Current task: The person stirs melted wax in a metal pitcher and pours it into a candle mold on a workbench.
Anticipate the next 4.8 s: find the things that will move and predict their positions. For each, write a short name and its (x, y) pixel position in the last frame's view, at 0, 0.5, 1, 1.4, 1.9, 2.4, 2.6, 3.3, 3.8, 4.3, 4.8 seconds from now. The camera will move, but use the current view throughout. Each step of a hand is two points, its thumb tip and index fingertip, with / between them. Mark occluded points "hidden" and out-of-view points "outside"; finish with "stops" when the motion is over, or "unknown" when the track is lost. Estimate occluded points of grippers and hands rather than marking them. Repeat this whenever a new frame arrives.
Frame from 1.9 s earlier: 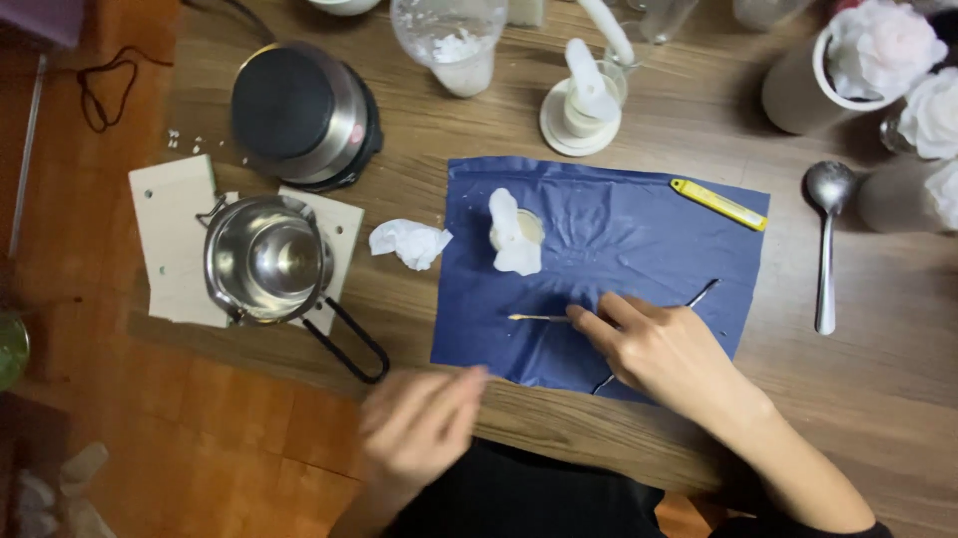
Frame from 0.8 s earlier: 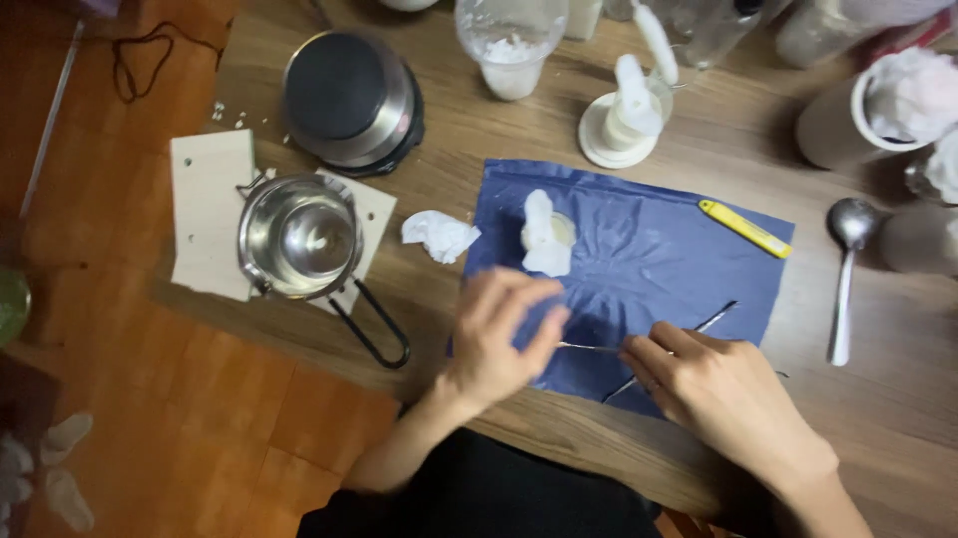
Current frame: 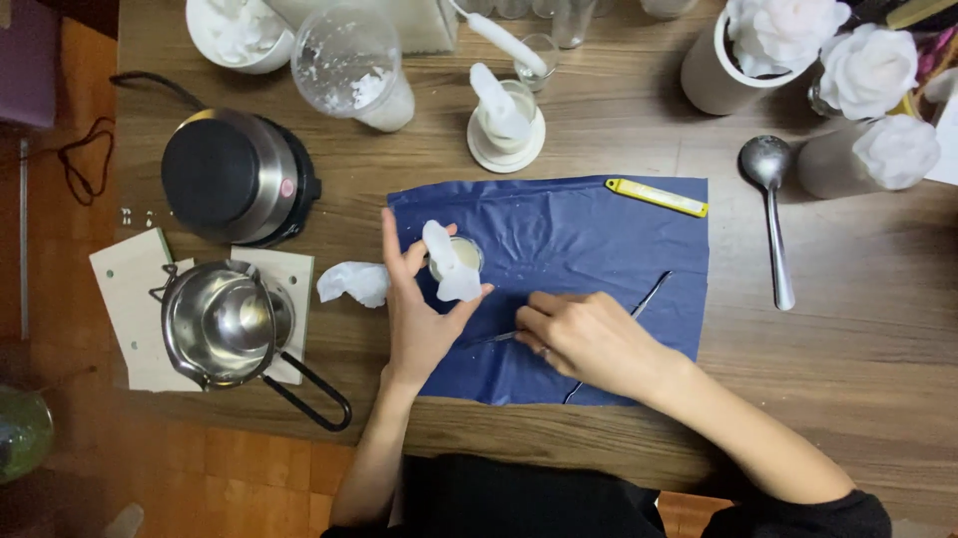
thin metal sculpting tool with spear tip: (527, 333) (504, 337) (504, 333) stops
left hand: (489, 288)/(378, 212) (480, 287)/(382, 209) (483, 281)/(374, 220) (479, 285)/(389, 211) (480, 278)/(373, 223) (485, 283)/(385, 213) (487, 286)/(403, 214) (478, 283)/(440, 228) (478, 284)/(434, 220) (477, 280)/(439, 225) (481, 277)/(401, 215)
right hand: (526, 337)/(539, 338) (505, 336)/(511, 338) (504, 333)/(517, 317) (535, 301)/(541, 287) (545, 294)/(551, 284) (549, 284)/(556, 271) (558, 274)/(565, 255) (488, 161)/(487, 72) (472, 146)/(481, 76) (477, 148)/(484, 78) (523, 164)/(552, 76)

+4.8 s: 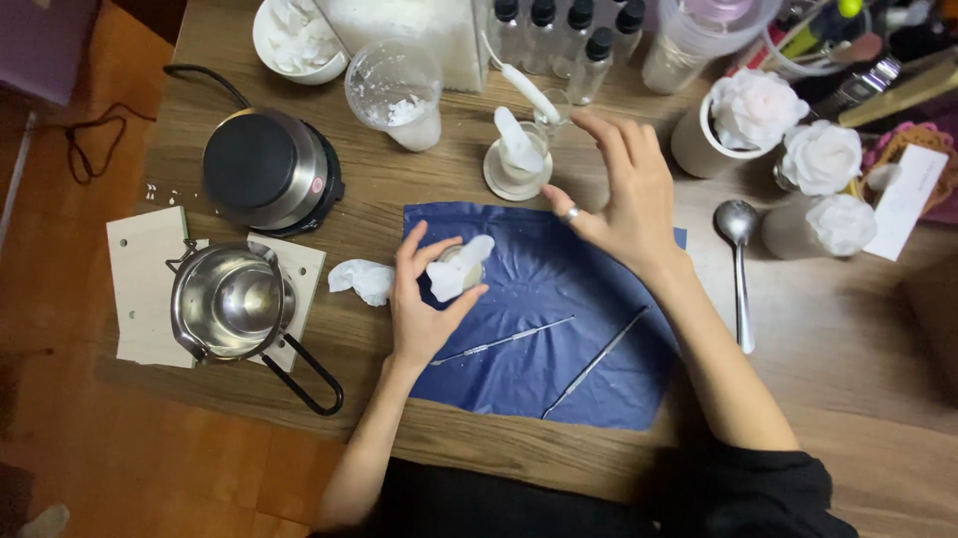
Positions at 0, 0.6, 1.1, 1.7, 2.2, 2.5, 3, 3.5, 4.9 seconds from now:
small glass candle jar with white wick holder: (461, 267) (440, 195) (448, 189) (569, 215) (607, 182) (604, 165) (600, 159) (598, 168) (587, 161)
left hand: (486, 285)/(423, 218) (473, 215)/(401, 156) (485, 207)/(416, 148) (607, 242)/(563, 152) (630, 213)/(627, 104) (621, 203)/(633, 85) (615, 192)/(638, 76) (604, 199)/(646, 87) (630, 213)/(651, 74)
right hand: (538, 186)/(573, 117) (612, 279)/(624, 239) (619, 283)/(624, 248) (617, 290)/(626, 255) (620, 296)/(625, 255) (621, 295)/(626, 256) (626, 283)/(632, 249) (631, 263)/(642, 239) (635, 205)/(650, 207)

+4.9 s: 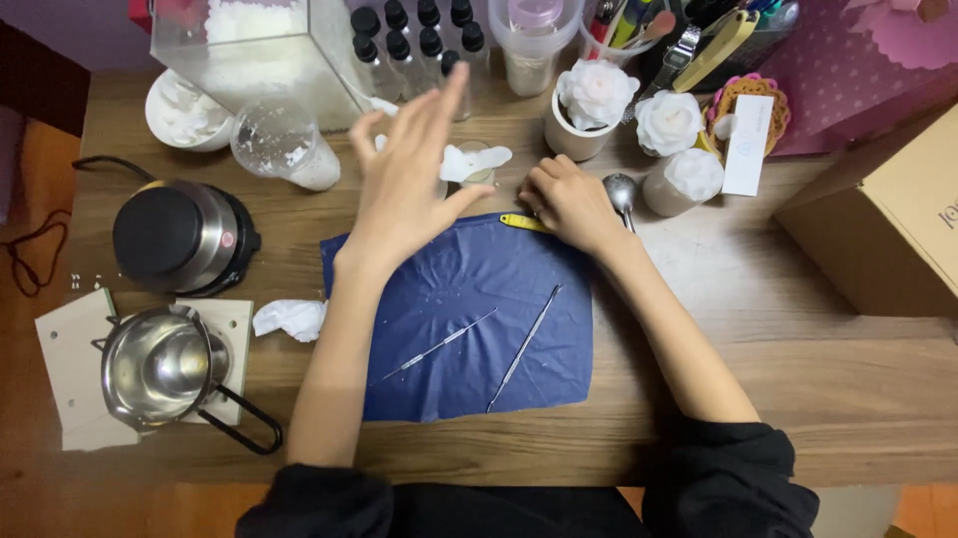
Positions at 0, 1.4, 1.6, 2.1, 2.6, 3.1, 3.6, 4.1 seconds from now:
left hand: (497, 198)/(460, 76) (366, 352)/(362, 334) (367, 351)/(365, 334) (381, 352)/(381, 335) (384, 359)/(386, 344) (380, 368)/(379, 362) (392, 377)/(398, 370) (378, 373)/(384, 368)
right hand: (522, 194)/(537, 193) (527, 189)/(518, 193) (508, 189)/(513, 189) (514, 184)/(522, 188) (484, 213)/(489, 211) (21, 375)/(43, 363) (101, 362)/(114, 358) (121, 342)/(122, 338)

